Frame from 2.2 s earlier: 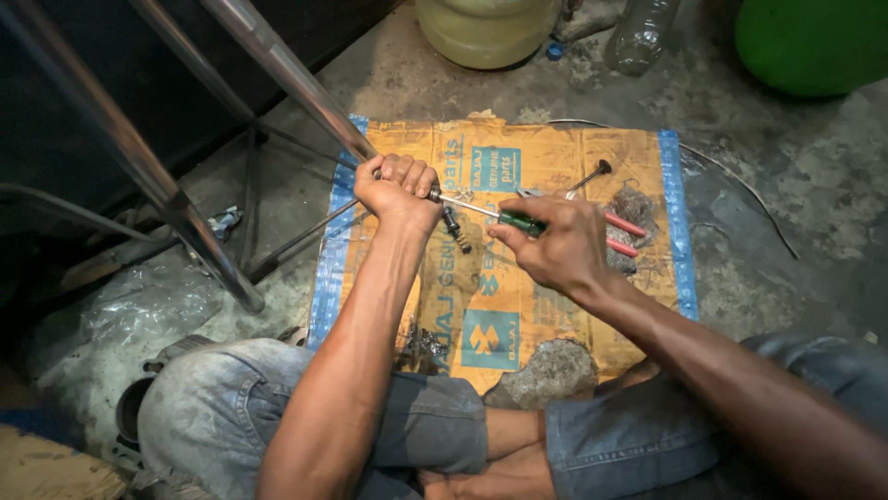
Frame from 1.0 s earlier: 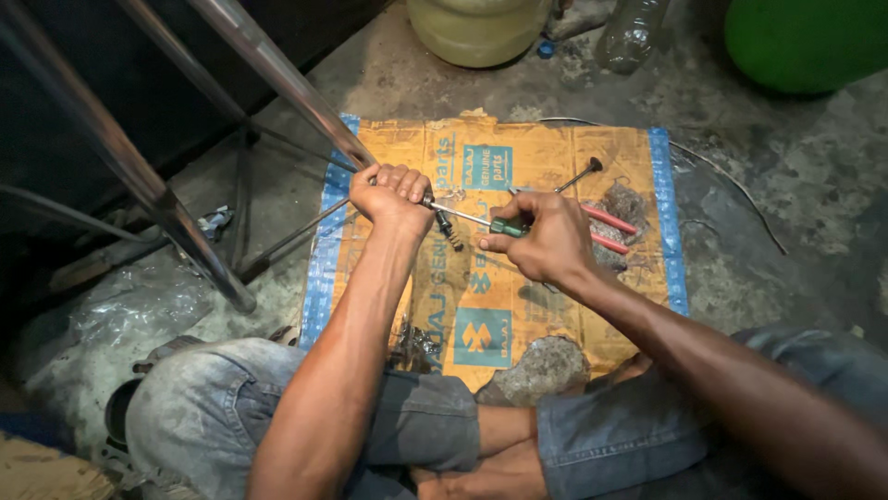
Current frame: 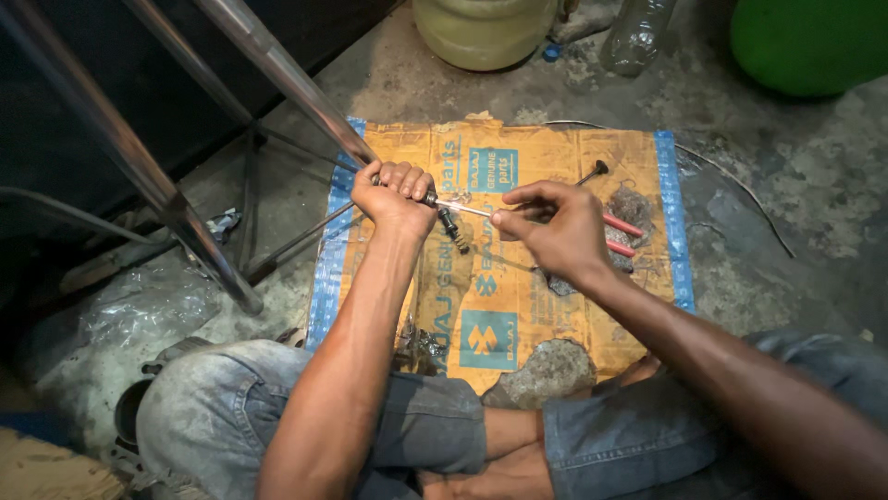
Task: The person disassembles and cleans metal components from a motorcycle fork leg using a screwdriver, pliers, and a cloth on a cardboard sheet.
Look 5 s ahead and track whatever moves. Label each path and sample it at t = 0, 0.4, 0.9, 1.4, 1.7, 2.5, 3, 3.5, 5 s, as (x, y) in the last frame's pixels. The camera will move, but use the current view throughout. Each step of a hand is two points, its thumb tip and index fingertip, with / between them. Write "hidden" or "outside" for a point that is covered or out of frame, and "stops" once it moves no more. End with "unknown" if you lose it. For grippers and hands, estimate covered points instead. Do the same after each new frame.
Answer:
green-handled screwdriver: (491, 215) (496, 231) (501, 228) (499, 231) (498, 222) (499, 225) (491, 226) (500, 229) (525, 207)
left hand: (375, 159)/(382, 180) (380, 156)/(386, 178) (381, 154)/(386, 177) (379, 153)/(386, 178) (381, 160)/(388, 183) (376, 157)/(384, 181) (383, 161)/(390, 183) (383, 165)/(388, 187) (397, 178)/(415, 193)
right hand: (499, 219)/(505, 202) (493, 220)/(489, 244) (509, 209)/(495, 235) (503, 217)/(500, 232) (498, 235)/(506, 228) (500, 229)/(501, 218) (493, 232)/(500, 232) (517, 211)/(514, 209) (503, 232)/(509, 225)

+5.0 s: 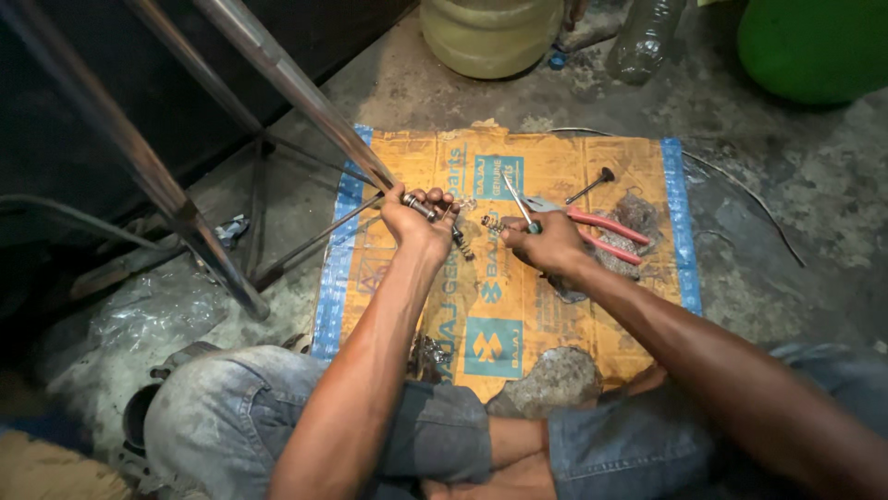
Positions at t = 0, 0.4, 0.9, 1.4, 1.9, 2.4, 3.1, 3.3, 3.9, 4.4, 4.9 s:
green-handled screwdriver: (526, 214) (541, 199) (516, 209) (522, 201) (529, 194) (530, 193) (513, 230) (500, 260) (508, 278) stops
cylindrical metal piston: (419, 207) (436, 203) (479, 207) (489, 210) (492, 207) (495, 207) (451, 186) (435, 181) (453, 178) (487, 177) (467, 168)
dirty grey cloth: (617, 243) (617, 243) (617, 243) (617, 243) (617, 243) (617, 243) (617, 243) (617, 243) (613, 253) (489, 228) (534, 250)
left hand: (399, 185)/(417, 199) (416, 177)/(437, 184) (453, 181)/(476, 194) (462, 189)/(487, 192) (463, 184)/(490, 181) (469, 187)/(491, 193) (428, 166)/(453, 172) (413, 163)/(431, 167) (428, 166)/(444, 168) (455, 173)/(484, 175) (436, 165)/(462, 170)
right hand: (504, 238)/(510, 231) (525, 212)/(526, 210) (484, 228)/(496, 207) (497, 222)/(505, 209) (503, 220)/(509, 202) (497, 219)/(516, 207) (511, 245)/(511, 229) (512, 269)/(514, 257) (570, 259)/(574, 241) (486, 233)/(478, 206) (536, 209)/(510, 196)

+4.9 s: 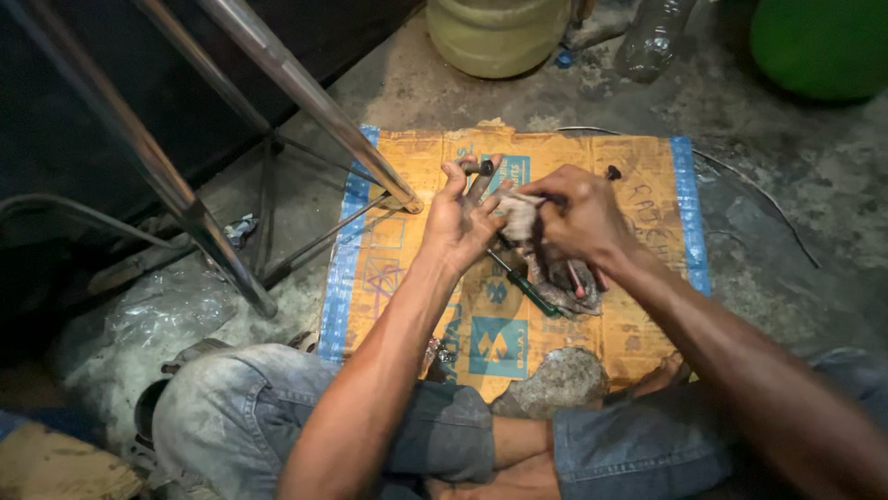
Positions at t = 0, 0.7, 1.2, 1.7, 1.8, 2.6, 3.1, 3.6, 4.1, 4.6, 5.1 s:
cylindrical metal piston: (476, 167) (471, 170) (483, 168) (510, 178) (512, 177) (512, 184) (514, 180) (506, 180) (507, 186) (510, 192) (517, 194)
dirty grey cloth: (541, 243) (568, 236) (562, 212) (541, 231) (541, 232) (544, 241) (542, 241) (539, 240) (541, 247) (539, 249) (549, 259)
left hand: (445, 164)/(471, 168) (442, 155)/(461, 160) (459, 155)/(474, 156) (496, 170)/(501, 162) (500, 173)/(503, 163) (499, 171)/(489, 184) (501, 172)/(491, 182) (495, 172)/(486, 178) (495, 176)/(493, 186) (498, 180)/(496, 190) (511, 187)/(508, 193)
right hand: (546, 207)/(519, 194) (574, 177)/(590, 179) (582, 147)/(564, 151) (536, 186)/(513, 178) (537, 179)/(516, 177) (528, 182)/(523, 183) (535, 180)/(527, 184) (530, 187)/(524, 176) (524, 193)/(524, 186) (529, 197)/(529, 191) (536, 198)/(540, 200)

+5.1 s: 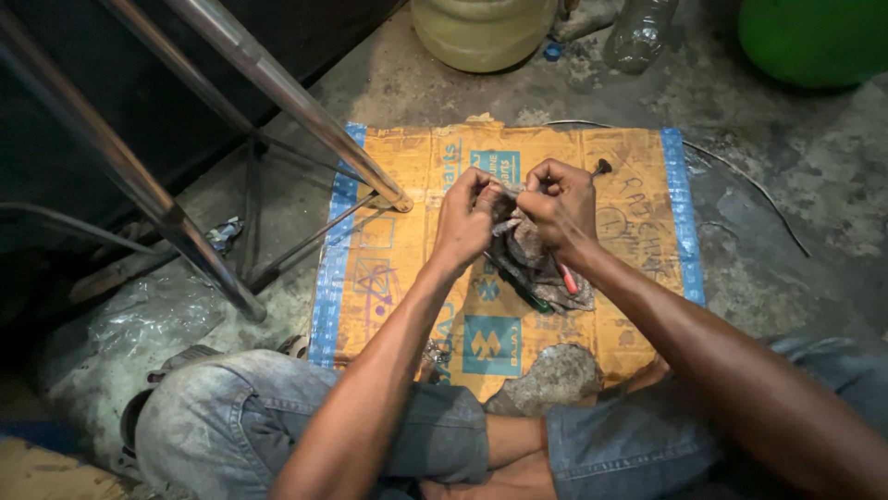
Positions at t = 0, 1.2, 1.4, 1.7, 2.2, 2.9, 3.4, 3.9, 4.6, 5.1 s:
cylindrical metal piston: (505, 192) (501, 196) (503, 200) (501, 198) (500, 198) (443, 192) (469, 196) (483, 197) stops
dirty grey cloth: (538, 257) (550, 281) stops
left hand: (499, 184)/(496, 191) (487, 181)/(492, 185) (490, 182)/(494, 191) (489, 182)/(492, 191) (491, 179)/(493, 190) (428, 181)/(437, 180) (454, 184)/(466, 182) (468, 187)/(479, 183) (469, 188)/(480, 184) (475, 192)/(483, 186)
right hand: (524, 195)/(529, 197) (523, 189)/(542, 160) (521, 198)/(538, 166) (517, 196)/(535, 165) (513, 198)/(532, 165) (482, 221)/(485, 188) (526, 215)/(539, 177) (485, 211)/(516, 165) (492, 209)/(520, 166) (495, 209)/(515, 168)

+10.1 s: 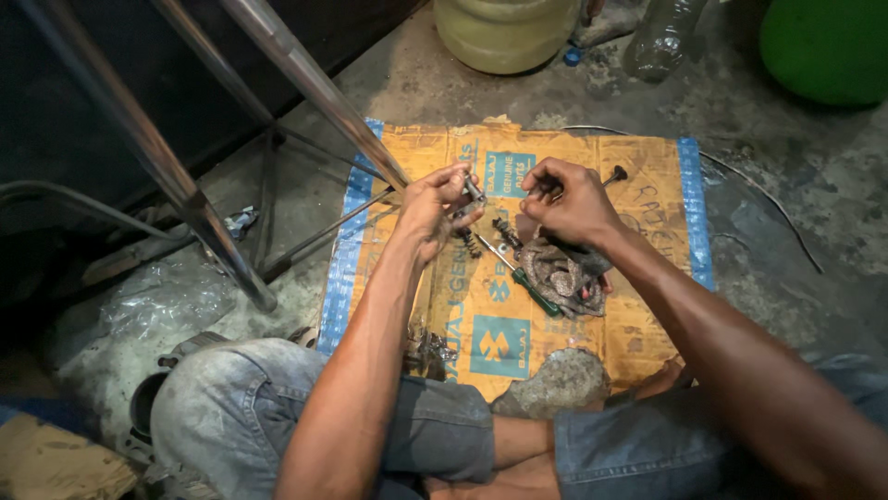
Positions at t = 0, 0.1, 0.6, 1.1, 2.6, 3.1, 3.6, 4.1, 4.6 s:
green-handled screwdriver: (519, 274) (519, 274) (519, 274) (519, 274) (516, 190) (516, 201) (518, 214) (513, 220) (512, 232)
cylindrical metal piston: (472, 189) (474, 190) (452, 193) (450, 196) (463, 197) (474, 198) (482, 213) (484, 222) (484, 231)
dirty grey cloth: (563, 274) (563, 274) (583, 266) (595, 277) stops
left hand: (460, 177)/(468, 166) (465, 180)/(476, 165) (450, 175)/(462, 169) (445, 176)/(459, 166) (462, 181)/(481, 174) (469, 187)/(486, 185) (478, 199)/(490, 216) (476, 210)/(481, 234) (477, 220)/(484, 240)
right hand: (527, 202)/(528, 190) (525, 205)/(526, 192) (582, 235)/(583, 229) (521, 253)/(527, 244) (519, 198)/(525, 191) (520, 208)/(539, 211) (525, 218)/(535, 219) (517, 224)/(529, 229) (515, 233)/(515, 233)

